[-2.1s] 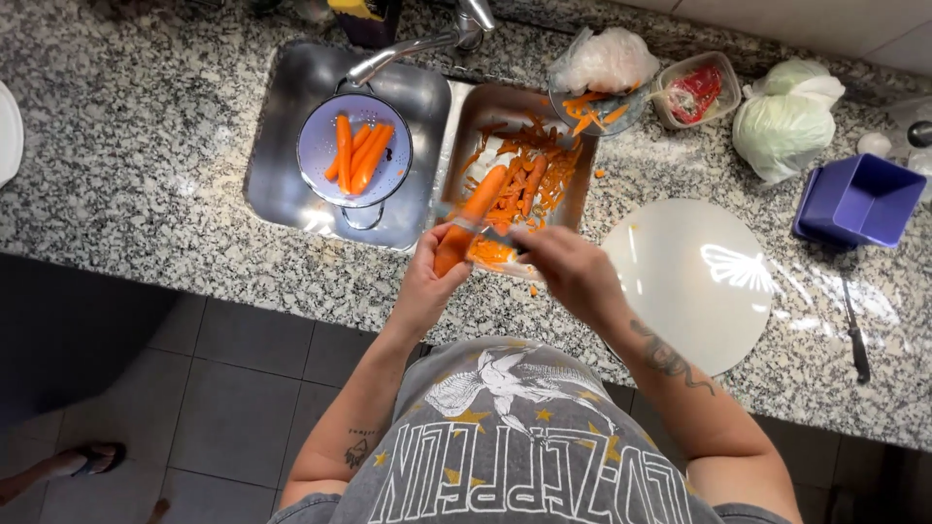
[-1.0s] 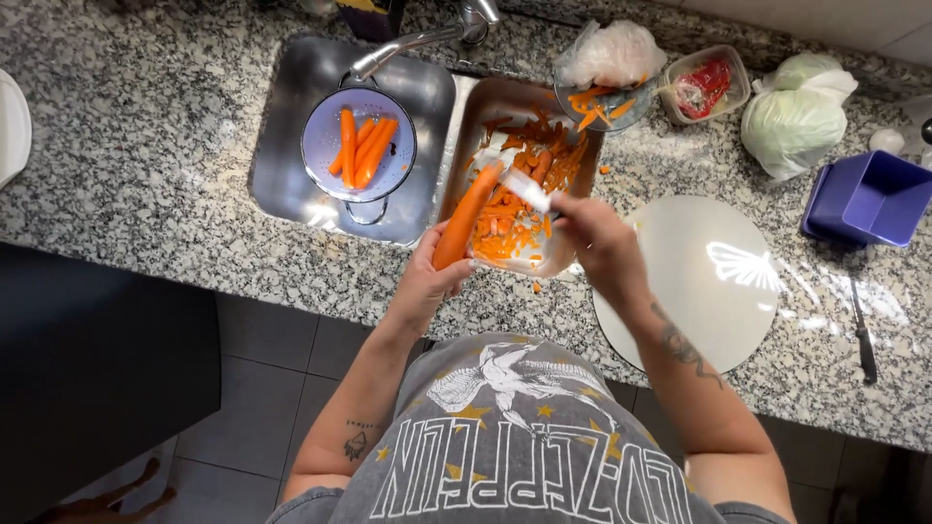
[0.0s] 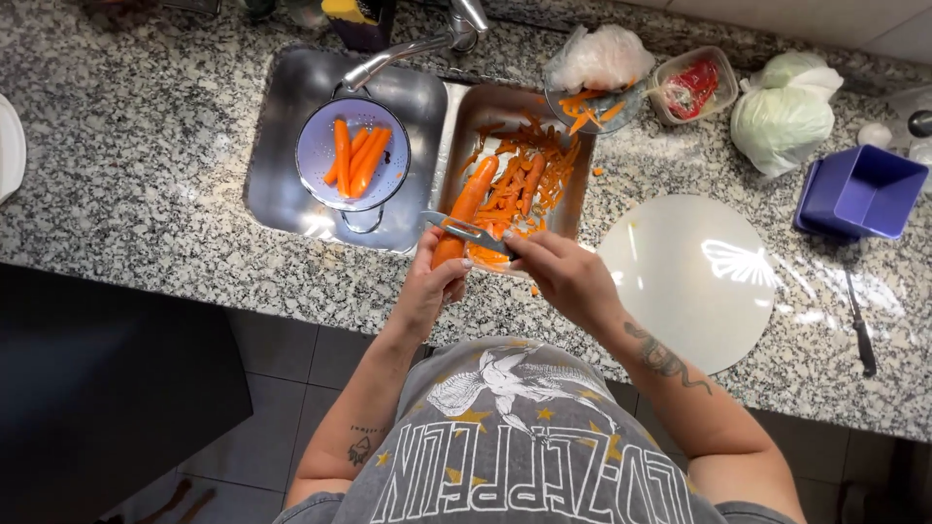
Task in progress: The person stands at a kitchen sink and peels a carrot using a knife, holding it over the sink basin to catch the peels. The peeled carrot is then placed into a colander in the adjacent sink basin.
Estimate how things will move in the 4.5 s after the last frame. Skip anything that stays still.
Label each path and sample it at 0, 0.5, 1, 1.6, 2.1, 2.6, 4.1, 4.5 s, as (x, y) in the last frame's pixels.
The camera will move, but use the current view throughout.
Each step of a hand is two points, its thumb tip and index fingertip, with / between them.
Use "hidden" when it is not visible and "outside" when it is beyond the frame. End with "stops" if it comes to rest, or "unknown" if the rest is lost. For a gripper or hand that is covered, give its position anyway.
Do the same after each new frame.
black-handled paring knife: (484, 239) (541, 196) (514, 195) (484, 246) (554, 172) (481, 244) (516, 191) (550, 176)
left hand: (471, 266)/(460, 232) (469, 268)/(459, 230) (468, 269)/(456, 224) (468, 268)/(467, 239) (459, 280)/(461, 235) (463, 260)/(464, 237) (460, 265)/(471, 238) (450, 272)/(463, 240)
right hand: (514, 265)/(506, 244) (550, 216)/(551, 196) (540, 217)/(531, 198) (520, 271)/(507, 249) (568, 191)/(568, 179) (516, 265)/(504, 244) (540, 207)/(532, 191) (561, 195)/(562, 184)

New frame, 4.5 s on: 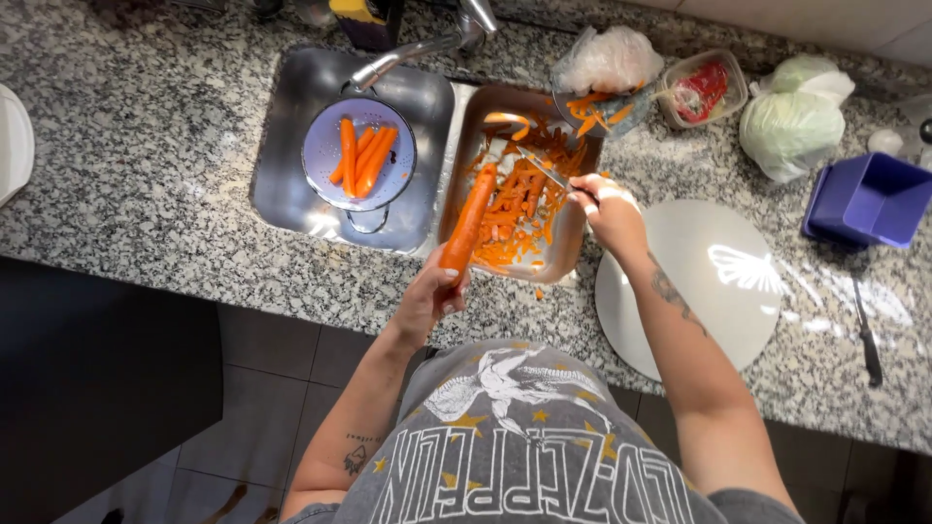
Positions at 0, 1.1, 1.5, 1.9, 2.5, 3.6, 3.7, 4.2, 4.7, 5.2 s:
black-handled paring knife: (559, 180) (567, 174) (498, 225) (571, 184) (525, 207) (566, 174) (539, 219) (566, 179) (574, 165) (581, 169)
left hand: (458, 276)/(471, 244) (470, 288)/(467, 243) (477, 262)/(457, 230) (468, 269)/(455, 237) (476, 275)/(465, 236) (469, 267)/(463, 232) (472, 265)/(466, 229) (461, 275)/(456, 234) (464, 280)/(463, 236) (462, 283)/(463, 238)
right hand: (570, 200)/(570, 189) (588, 194)/(583, 180) (523, 246)/(517, 230) (588, 202)/(591, 192) (549, 229)/(541, 210) (584, 201)/(584, 187) (552, 240)/(550, 220) (584, 203)/(586, 188) (593, 193)/(596, 183) (596, 198)/(601, 183)

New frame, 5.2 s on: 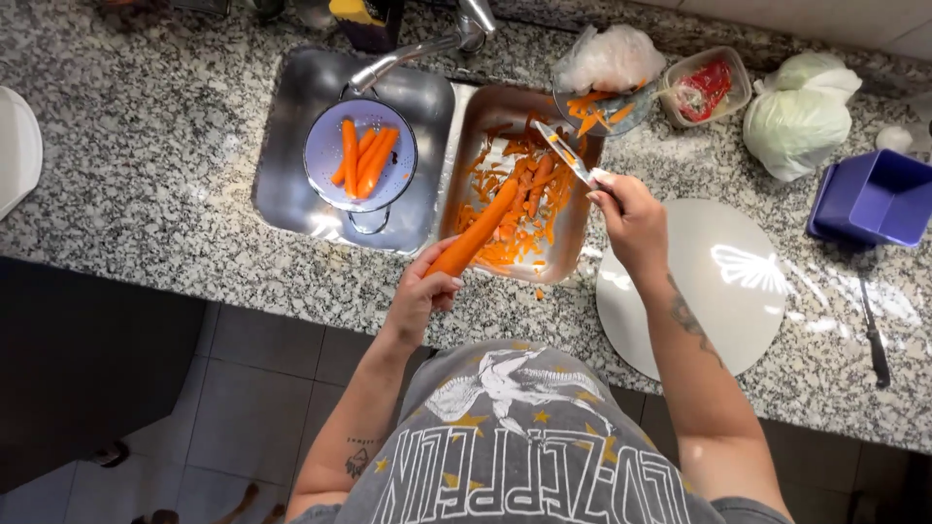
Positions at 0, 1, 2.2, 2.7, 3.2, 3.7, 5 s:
large orange carrot: (472, 234) (481, 232) (490, 241) (492, 244) (428, 222) (473, 229) (482, 223)
black-handled paring knife: (577, 166) (557, 201) (541, 203) (537, 218) (539, 210) (520, 237) (554, 188)
left hand: (458, 282)/(459, 237) (465, 259)/(467, 236) (458, 254)/(478, 253) (460, 257)/(476, 253) (405, 199)/(423, 183) (484, 238)/(480, 211) (480, 264)/(469, 234)
right hand: (592, 195)/(597, 180) (565, 226)/(566, 203) (547, 223)/(540, 218) (535, 212)/(535, 243) (534, 239)/(551, 223) (531, 253)/(523, 226) (583, 214)/(563, 193)

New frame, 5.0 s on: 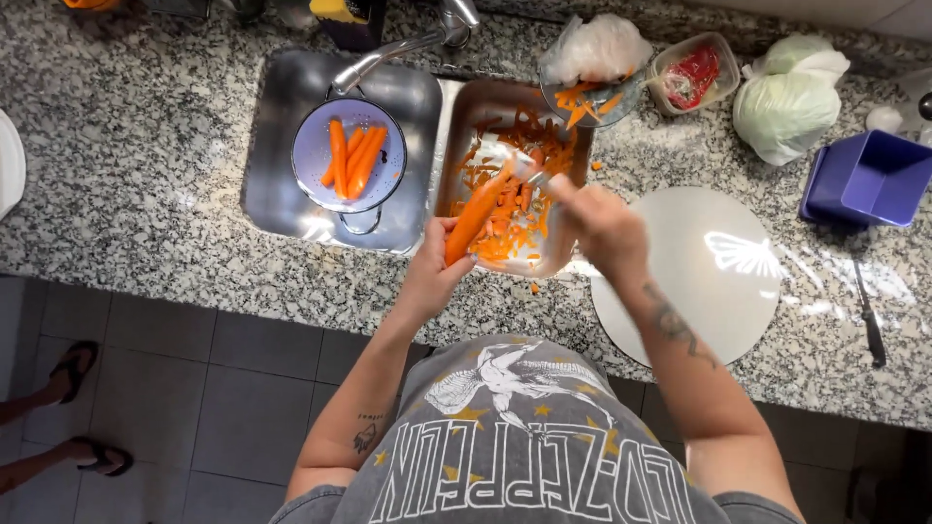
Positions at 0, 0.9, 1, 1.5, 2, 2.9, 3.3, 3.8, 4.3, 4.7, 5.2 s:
large orange carrot: (473, 218) (472, 224) (472, 224) (466, 228) (469, 224) (457, 229) (462, 231) (459, 234) (464, 240) (459, 233) (467, 230)
black-handled paring knife: (545, 180) (542, 189) (561, 161) (550, 179) (492, 231) (477, 248) (537, 190) (547, 185) (515, 206) (509, 223) (528, 196)
left hand: (473, 260)/(461, 230) (477, 257)/(469, 234) (475, 252)/(467, 230) (465, 253)/(461, 236) (462, 248)/(463, 234) (440, 237)/(461, 241) (446, 236)/(457, 225) (450, 235)/(460, 225) (456, 239)/(465, 227) (443, 235)/(465, 230) (448, 235)/(466, 231)
right hand: (575, 206)/(553, 185) (558, 214)/(548, 191) (578, 192)/(576, 168) (567, 205)/(563, 182) (522, 252)/(513, 234) (510, 269)/(498, 250) (553, 220)/(548, 196) (561, 209)/(557, 188) (544, 227)/(535, 211) (533, 244)/(517, 224) (552, 218)/(537, 202)

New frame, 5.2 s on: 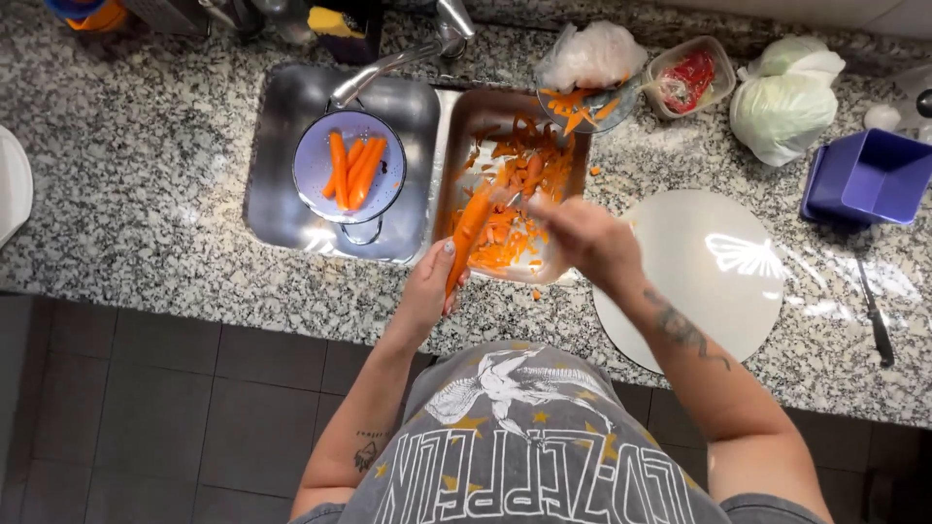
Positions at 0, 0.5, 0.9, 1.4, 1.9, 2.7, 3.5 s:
black-handled paring knife: (527, 205) (536, 184) (491, 238) (550, 173) (552, 168) (553, 185) (538, 202)
left hand: (448, 245)/(466, 240) (463, 252)/(467, 245) (442, 241)/(466, 245) (442, 246)/(464, 249) (445, 244)/(469, 259) (446, 246)/(470, 258) (445, 244)/(479, 269)
right hand: (551, 226)/(537, 210) (560, 211)/(550, 190) (526, 257)/(508, 240) (570, 193)/(564, 176) (572, 197)/(566, 175) (569, 209)/(561, 188) (559, 226)/(546, 204)

